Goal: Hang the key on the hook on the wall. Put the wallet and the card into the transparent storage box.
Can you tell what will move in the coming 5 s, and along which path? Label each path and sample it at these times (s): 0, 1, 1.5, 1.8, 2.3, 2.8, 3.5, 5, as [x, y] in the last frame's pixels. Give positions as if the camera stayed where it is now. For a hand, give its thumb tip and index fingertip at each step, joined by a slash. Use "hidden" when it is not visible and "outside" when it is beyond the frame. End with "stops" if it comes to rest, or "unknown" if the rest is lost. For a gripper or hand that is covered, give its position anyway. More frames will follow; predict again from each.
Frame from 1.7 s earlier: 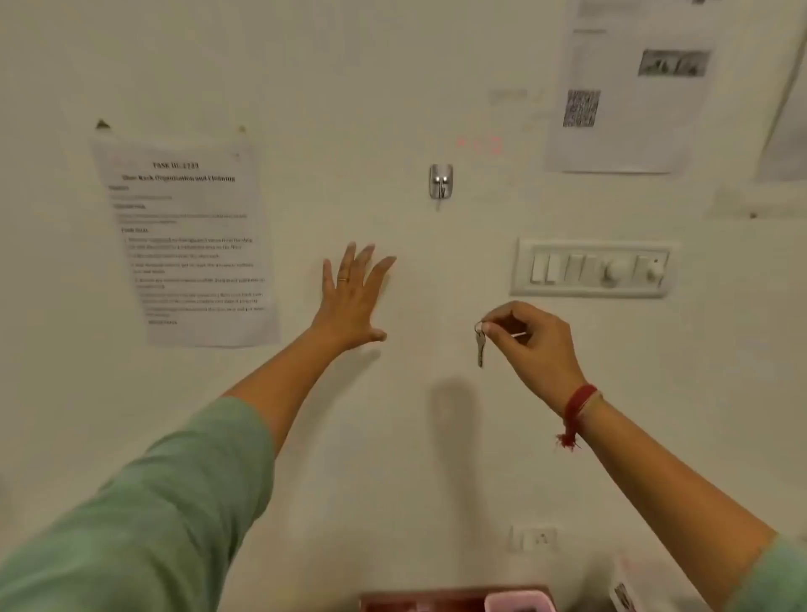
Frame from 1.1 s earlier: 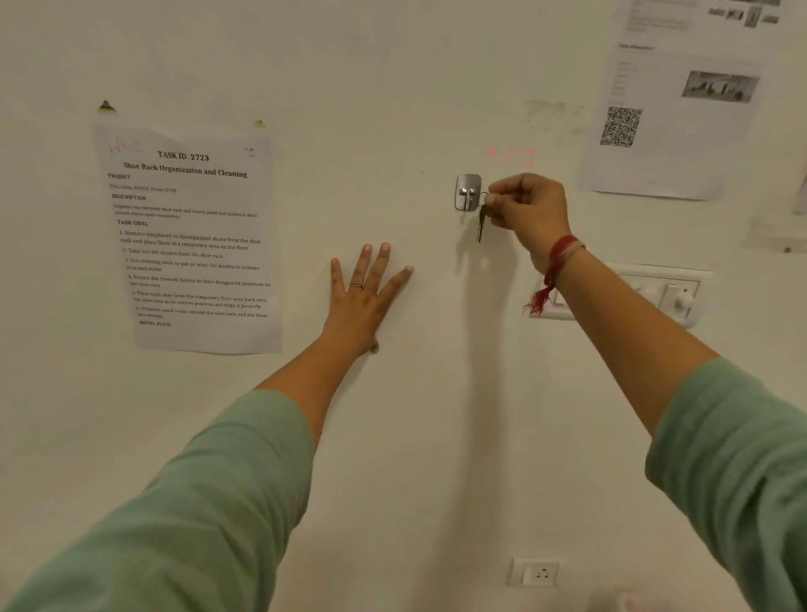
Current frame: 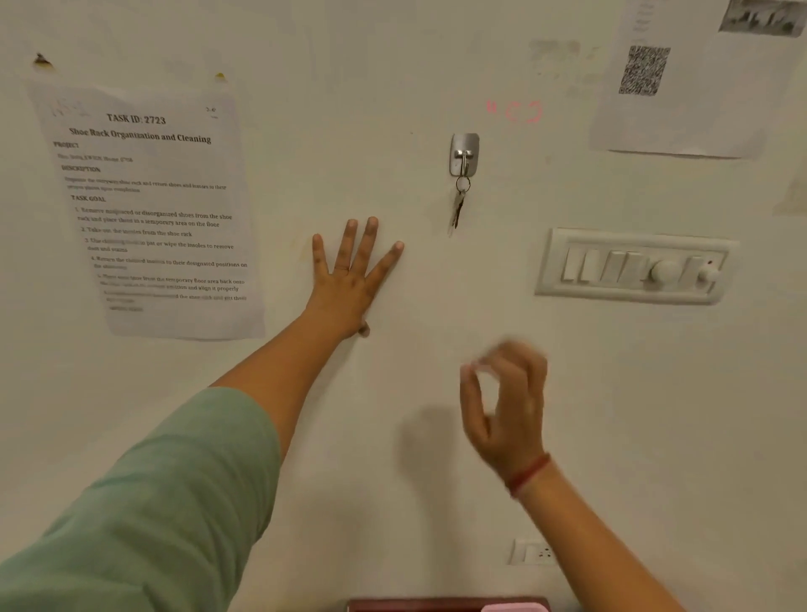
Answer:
left hand: [367, 332]/[389, 235] outside outside outside outside outside outside outside
right hand: [472, 364]/[481, 356] outside outside outside outside outside outside outside

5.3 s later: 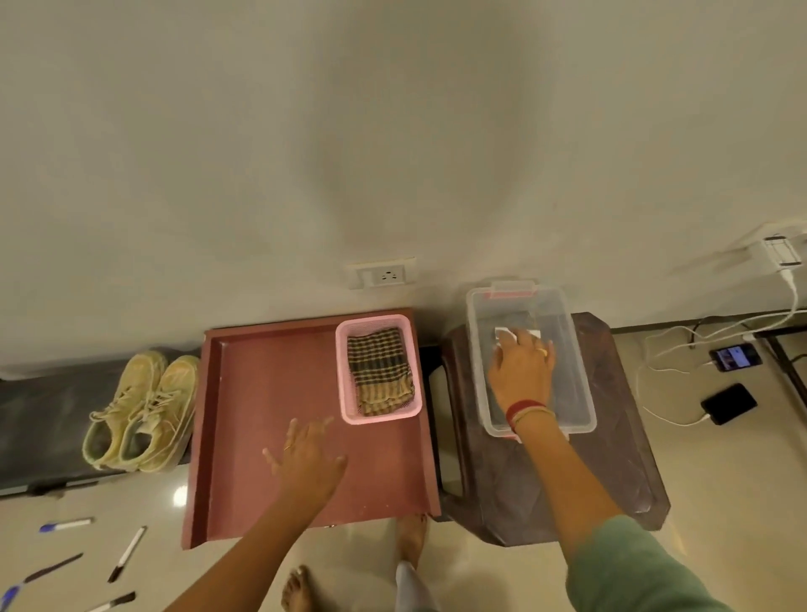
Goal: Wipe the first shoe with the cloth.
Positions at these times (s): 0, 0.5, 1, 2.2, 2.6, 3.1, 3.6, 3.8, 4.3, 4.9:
checked cloth: [380, 370] [380, 370] [376, 360] [290, 473] [309, 500] [339, 500] [353, 502] [351, 502] [244, 593] outside
yellow sneaker: [164, 414] [164, 414] [164, 414] [164, 414] [148, 475] [214, 549] [230, 528] [222, 528] [215, 555] [200, 549]
left hand: [341, 447]/[327, 409] [212, 482]/[211, 455] [170, 494]/[171, 476] [157, 482]/[135, 444] [116, 535]/[120, 498] outside/[179, 591] [227, 600]/[201, 554] [215, 604]/[185, 552] outside/[169, 588] outside/[160, 578]
right hand: [500, 349]/[500, 337] [339, 374]/[349, 354] [366, 364]/[371, 358] [264, 496]/[270, 469] [291, 509]/[287, 490] [318, 504]/[315, 481] [305, 503]/[306, 473] [319, 499]/[316, 491] [251, 573]/[228, 563] outside/[168, 594]

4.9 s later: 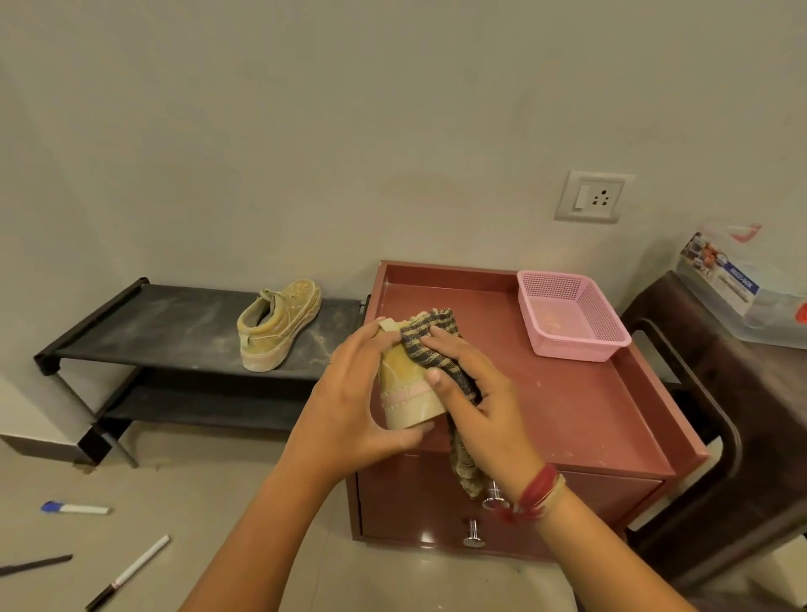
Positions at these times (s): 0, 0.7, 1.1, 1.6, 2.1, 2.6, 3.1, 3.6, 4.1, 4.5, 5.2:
checked cloth: [449, 372] [417, 365] [401, 357] [396, 356] [393, 383] [372, 381] [369, 391] [400, 387] [425, 381] [431, 379] [411, 401]
yellow sneaker: [407, 375] [391, 385] [374, 385] [378, 391] [374, 389] [366, 390] [365, 391] [371, 395] [371, 395] [373, 389] [374, 399]
left hand: [431, 422]/[403, 331] [400, 444]/[382, 332] [382, 442]/[362, 335] [382, 445]/[360, 341] [371, 449]/[336, 356] [362, 442]/[339, 352] [357, 446]/[334, 351] [358, 453]/[347, 351] [357, 457]/[350, 347] [377, 437]/[339, 339] [360, 460]/[353, 369]
right hand: [429, 369]/[423, 338] [430, 380]/[396, 364] [409, 380]/[377, 361] [408, 373]/[383, 350] [381, 375]/[373, 341] [353, 406]/[339, 371] [356, 420]/[330, 398] [373, 405]/[356, 380] [401, 377]/[392, 361] [406, 379]/[394, 360] [382, 376]/[370, 359]

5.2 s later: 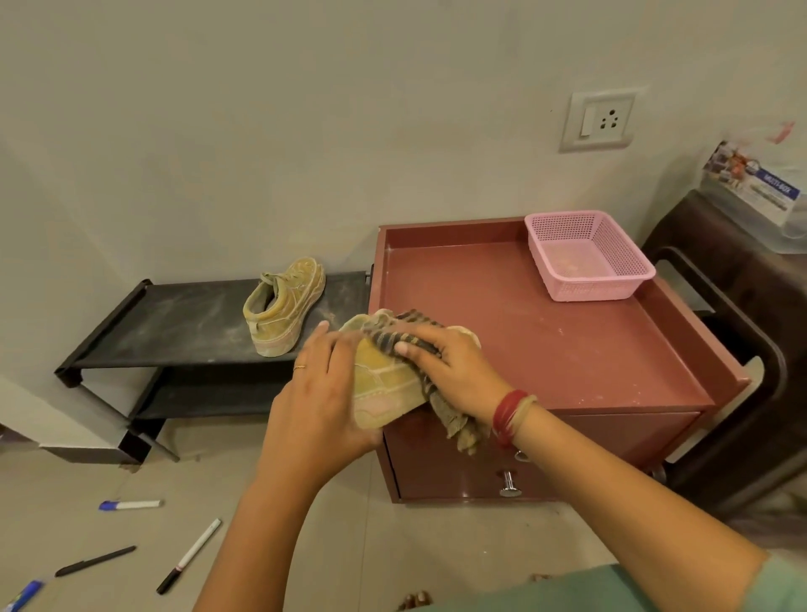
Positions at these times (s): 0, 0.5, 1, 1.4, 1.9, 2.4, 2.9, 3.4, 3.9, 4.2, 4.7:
checked cloth: [429, 366] [428, 370] [454, 381] [466, 368] [463, 381] [459, 383] [477, 380] [454, 381] [468, 361] [464, 373] [453, 370]
yellow sneaker: [391, 368] [392, 370] [394, 371] [393, 363] [393, 367] [393, 370] [399, 370] [403, 371] stops
left hand: [384, 432]/[363, 342] [386, 431]/[362, 345] [385, 442]/[369, 341] [394, 419]/[373, 331] [391, 427]/[374, 336] [391, 437]/[384, 342] [391, 425]/[387, 328] [397, 421]/[396, 340] [377, 416]/[403, 342] stops
right hand: [395, 344]/[380, 328] [393, 350]/[375, 332] [426, 344]/[416, 339] [438, 350]/[423, 333] [436, 366]/[418, 351] [428, 372]/[412, 355] [447, 332]/[436, 321] [421, 337]/[408, 330] [454, 307]/[441, 299] [439, 337]/[429, 336] [427, 327]/[411, 314]

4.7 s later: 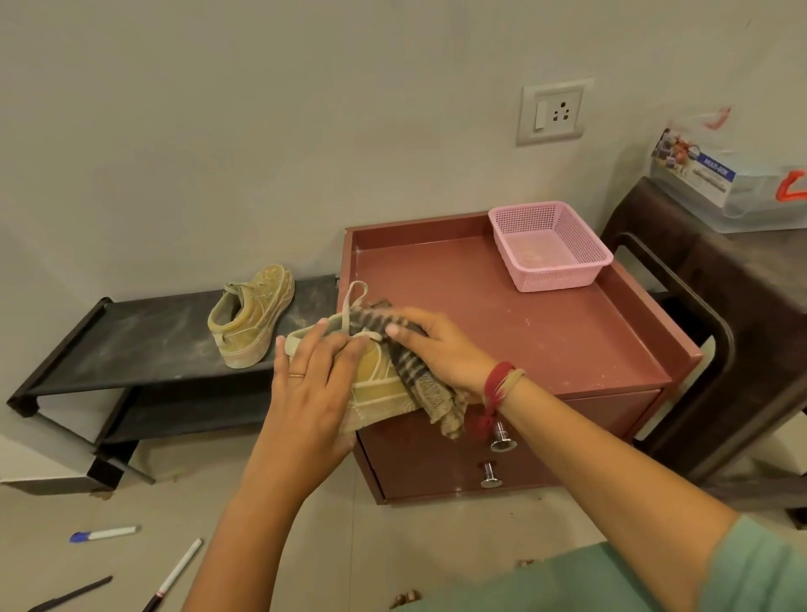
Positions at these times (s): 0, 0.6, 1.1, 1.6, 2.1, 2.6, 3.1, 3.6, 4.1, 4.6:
checked cloth: [417, 368] [462, 348] [453, 385] [471, 394] [468, 391] [449, 390] [449, 394] [454, 393] [500, 327] [463, 366]
left hand: [349, 421]/[365, 341] [350, 429]/[360, 337] [348, 421]/[355, 332] [361, 430]/[358, 329] [369, 410]/[364, 345] [374, 402]/[347, 390] [376, 403]/[355, 372] [376, 403]/[353, 380] stops
right hand: [389, 328]/[373, 315] [456, 298]/[446, 284] [425, 370]/[406, 351] [452, 346]/[443, 338] [463, 349]/[439, 331] [425, 348]/[405, 334] [431, 360]/[401, 340] [437, 386]/[417, 341] [519, 312]/[493, 268] [449, 380]/[410, 340]

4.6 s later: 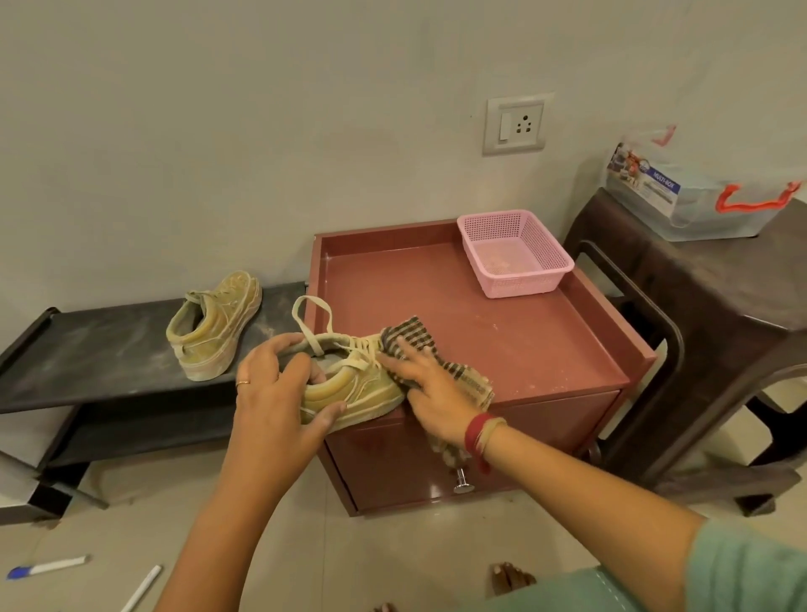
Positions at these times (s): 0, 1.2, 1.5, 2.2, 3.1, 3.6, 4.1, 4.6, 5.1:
checked cloth: [432, 372] [445, 374] [425, 368] [446, 370] [413, 338] [475, 331] [429, 316] [447, 350] [418, 358]
yellow sneaker: [348, 381] [345, 379] [344, 381] [339, 380] [363, 326] [403, 317] [396, 313] [374, 332] [347, 355]
left hand: [343, 413]/[323, 391] [303, 361]/[275, 318] [305, 362]/[289, 322] [308, 364]/[284, 330] [408, 341]/[347, 274] [448, 357]/[363, 240] [437, 354]/[361, 253] [397, 368]/[336, 275] [358, 383]/[281, 309]
right hand: [419, 387]/[379, 348] [453, 350]/[435, 313] [422, 383]/[384, 335] [428, 366]/[413, 324] [423, 330]/[365, 295] [438, 286]/[415, 272] [413, 336]/[386, 319] [419, 289]/[399, 284] [398, 330]/[380, 309]

